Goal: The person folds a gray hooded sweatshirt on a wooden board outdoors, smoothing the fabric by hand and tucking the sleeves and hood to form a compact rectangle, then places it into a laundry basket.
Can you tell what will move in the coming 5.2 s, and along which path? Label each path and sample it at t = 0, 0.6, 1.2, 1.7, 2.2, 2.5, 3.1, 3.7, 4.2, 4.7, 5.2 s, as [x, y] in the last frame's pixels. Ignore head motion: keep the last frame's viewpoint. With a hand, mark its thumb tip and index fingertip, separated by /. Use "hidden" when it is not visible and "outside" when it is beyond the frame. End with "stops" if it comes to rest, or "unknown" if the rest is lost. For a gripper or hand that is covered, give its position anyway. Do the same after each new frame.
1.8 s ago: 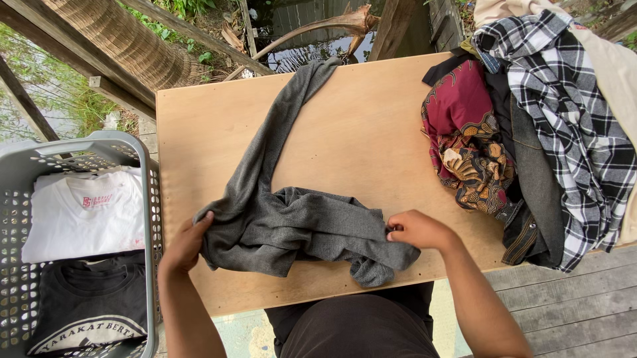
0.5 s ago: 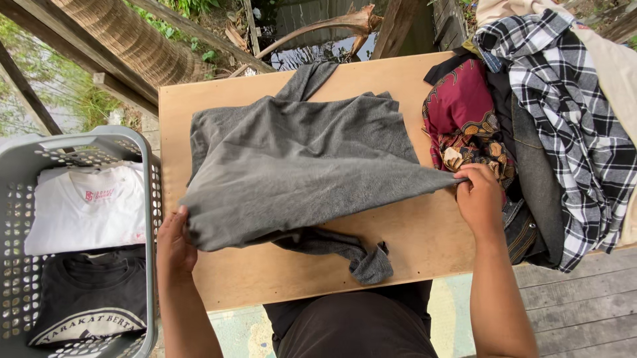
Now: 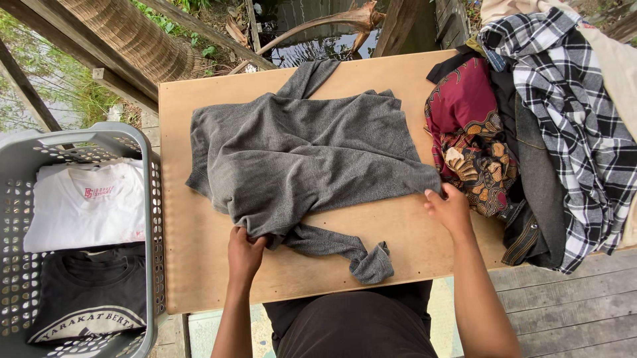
gray long-sleeved sweatshirt: [304, 164] [303, 193] [296, 173] [295, 178] [304, 191] [306, 208] [311, 219] [307, 225] [293, 183] [289, 162] [286, 166]
left hand: [262, 236]/[252, 232] [200, 294]/[195, 283] [335, 275]/[328, 251] [228, 309]/[219, 324] [233, 267]/[224, 250] [207, 275]/[183, 267] [272, 215]/[249, 191] [278, 158]/[256, 135] [251, 92]/[226, 71] [240, 62]/[212, 48] [245, 169]/[230, 156]
right hand: [428, 192]/[432, 192] [438, 225]/[445, 223] [435, 184]/[433, 183] [433, 201]/[433, 203] [440, 247]/[447, 250] [434, 233]/[449, 241] [378, 179]/[394, 152] [373, 170]/[392, 141] [352, 121]/[374, 90] [349, 104]/[371, 73] [352, 110]/[370, 77]

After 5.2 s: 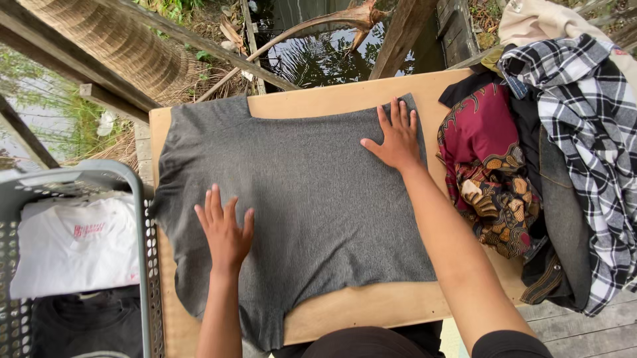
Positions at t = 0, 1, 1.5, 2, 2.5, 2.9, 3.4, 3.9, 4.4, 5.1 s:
gray long-sleeved sweatshirt: [294, 204] [300, 212] [296, 218] [296, 215] [297, 215] [296, 216] [292, 217] [300, 214] stops
left hand: [249, 210]/[232, 197] [182, 261]/[189, 250] [205, 287]/[183, 284] [231, 295]/[199, 282] [232, 252]/[202, 236] [231, 231]/[206, 218] [283, 162]/[264, 139] [301, 209]/[281, 184] [252, 287]/[225, 268] [210, 226]/[171, 220]
right hand: [362, 139]/[382, 102] [396, 255]/[412, 223] [397, 254]/[412, 223] [400, 256]/[414, 224] [400, 255]/[415, 222] [398, 234]/[415, 206] [371, 148]/[385, 122] [360, 212]/[376, 178] [404, 258]/[417, 226] [351, 269]/[359, 234]

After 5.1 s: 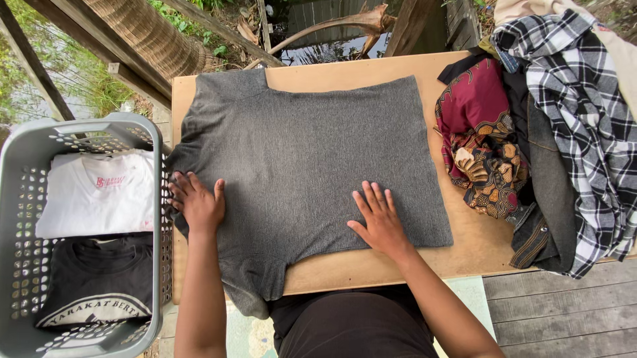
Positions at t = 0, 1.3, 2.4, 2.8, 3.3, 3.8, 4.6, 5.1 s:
gray long-sleeved sweatshirt: [304, 174] [301, 173] [305, 173] [303, 174] [301, 171] [301, 158] stops
left hand: [220, 181]/[186, 174] [287, 229]/[266, 203] [223, 259]/[202, 264] [215, 262]/[208, 274] [201, 254]/[198, 256] [192, 215]/[187, 222] [225, 231]/[228, 235] [270, 270]/[261, 272]
right hand: [349, 224]/[357, 193] [389, 224]/[404, 195] [422, 254]/[420, 235] [436, 247]/[430, 238] [439, 226]/[437, 218] [438, 190]/[437, 184] [428, 199]/[430, 189] [429, 196]/[431, 186]

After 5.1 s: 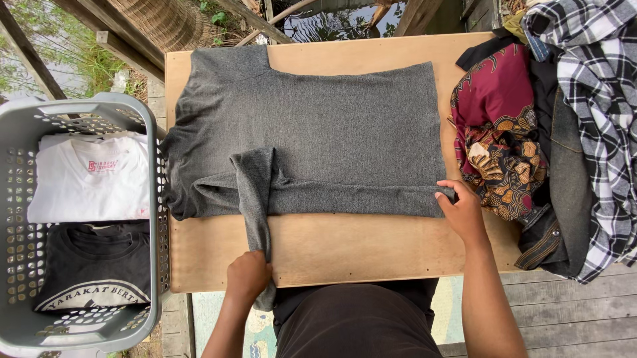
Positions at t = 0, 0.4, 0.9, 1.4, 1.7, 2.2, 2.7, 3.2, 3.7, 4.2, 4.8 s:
left hand: [269, 262]/[259, 263] [197, 133]/[207, 131] [225, 182]/[204, 163] [198, 184]/[194, 190] [205, 197]/[194, 205] [197, 194]/[185, 196] [284, 219]/[287, 207] [194, 218]/[186, 204] [196, 198]/[193, 192] [209, 199]/[195, 191] [204, 192]/[195, 204]
right hand: [437, 194]/[440, 184] [432, 187]/[433, 177] [443, 190]/[450, 177] [444, 183]/[452, 172] [444, 179]/[456, 166] [445, 175]/[457, 166] [435, 178]/[455, 167] [300, 198]/[302, 176] [284, 192]/[290, 175] [278, 192]/[289, 197] [279, 197]/[288, 192]

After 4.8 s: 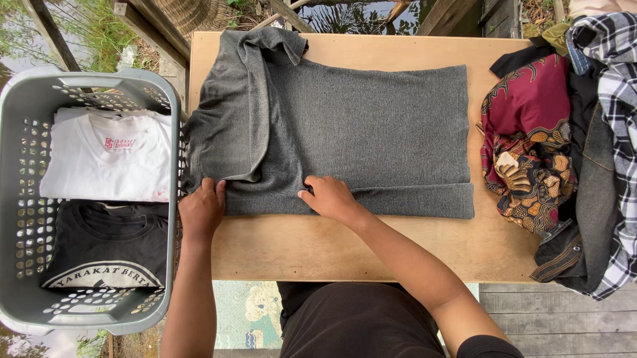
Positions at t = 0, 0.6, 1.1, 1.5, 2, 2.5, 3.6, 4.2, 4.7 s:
left hand: [222, 181]/[212, 192] [224, 178]/[210, 189] [265, 176]/[259, 171] [350, 191]/[339, 188] [350, 182]/[335, 182] [352, 191]/[346, 179] [219, 197]/[210, 178] [204, 207]/[204, 196] [202, 206]/[203, 194]
right hand: [299, 193]/[309, 189] [412, 205]/[426, 202] [459, 201]/[461, 190] [462, 185]/[470, 170] [464, 173]/[478, 160] [440, 190]/[468, 174] [311, 183]/[319, 160] [295, 153]/[291, 134] [255, 149]/[261, 146]

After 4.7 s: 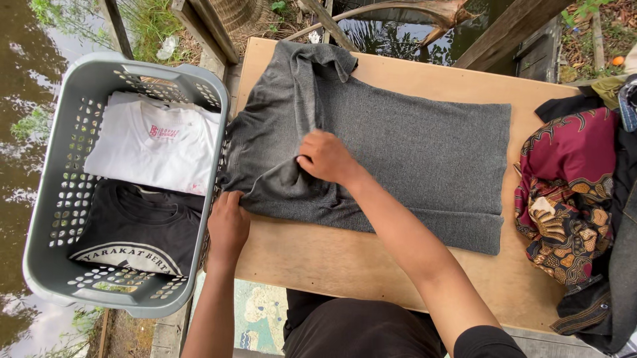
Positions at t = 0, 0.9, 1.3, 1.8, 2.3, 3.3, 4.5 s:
gray long-sleeved sweatshirt: [360, 162] [363, 163] [368, 163] [370, 162] [376, 167] [378, 166] [373, 161]
left hand: [238, 207]/[241, 195] [308, 210]/[291, 188] [326, 220]/[293, 187] [326, 218]/[293, 188] [349, 111]/[341, 90] [397, 238]/[403, 226] [285, 181]/[296, 175]
right hand: [299, 159]/[306, 157] [341, 236]/[340, 215] [390, 252]/[399, 220] [460, 254]/[480, 228] [422, 235]/[437, 216] [453, 197]/[441, 189] [532, 218]/[533, 207]

